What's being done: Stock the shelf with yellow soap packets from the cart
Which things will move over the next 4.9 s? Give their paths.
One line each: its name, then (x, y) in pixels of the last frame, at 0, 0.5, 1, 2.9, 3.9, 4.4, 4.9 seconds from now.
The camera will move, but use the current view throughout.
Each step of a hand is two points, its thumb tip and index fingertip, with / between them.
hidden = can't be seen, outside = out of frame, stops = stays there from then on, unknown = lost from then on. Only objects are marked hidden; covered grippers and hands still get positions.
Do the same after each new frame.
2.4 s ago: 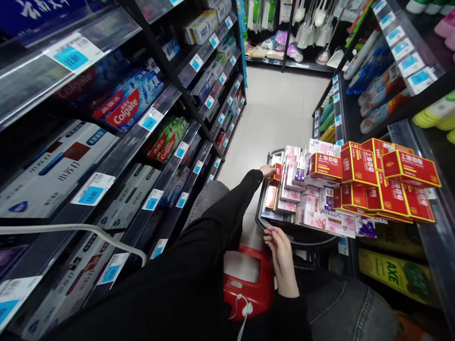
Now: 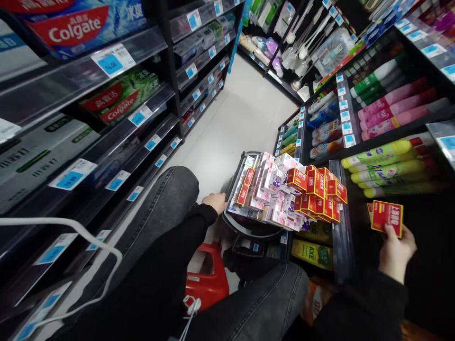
red and yellow soap box: (387, 218) (307, 303) (298, 261) (254, 161) stops
red and yellow soap box: (370, 212) (370, 212) (370, 212) (370, 212) (377, 209) (393, 246) (288, 261)
left hand: (225, 202)/(224, 199) outside/(308, 272) (291, 290)/(296, 229) (241, 167)/(238, 166) (215, 221)/(213, 213) (220, 225)/(218, 216) (227, 227)/(224, 226)

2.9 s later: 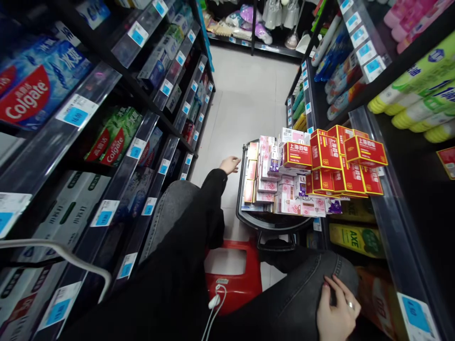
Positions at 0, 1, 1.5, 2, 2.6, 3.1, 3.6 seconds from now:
red and yellow soap box: (448, 162) outside outside (297, 268) (260, 239) (236, 171) (252, 163)
left hand: (237, 162)/(236, 161) (228, 223)/(227, 214) (233, 226)/(232, 216) (239, 227)/(235, 227) (265, 253)/(258, 228) (239, 169)/(240, 174) (255, 162)/(253, 160)
right hand: (326, 283)/(325, 277) (452, 163)/outside outside (285, 271)/(283, 259) (253, 255)/(263, 242) (249, 251)/(252, 237) (248, 246)/(243, 241)

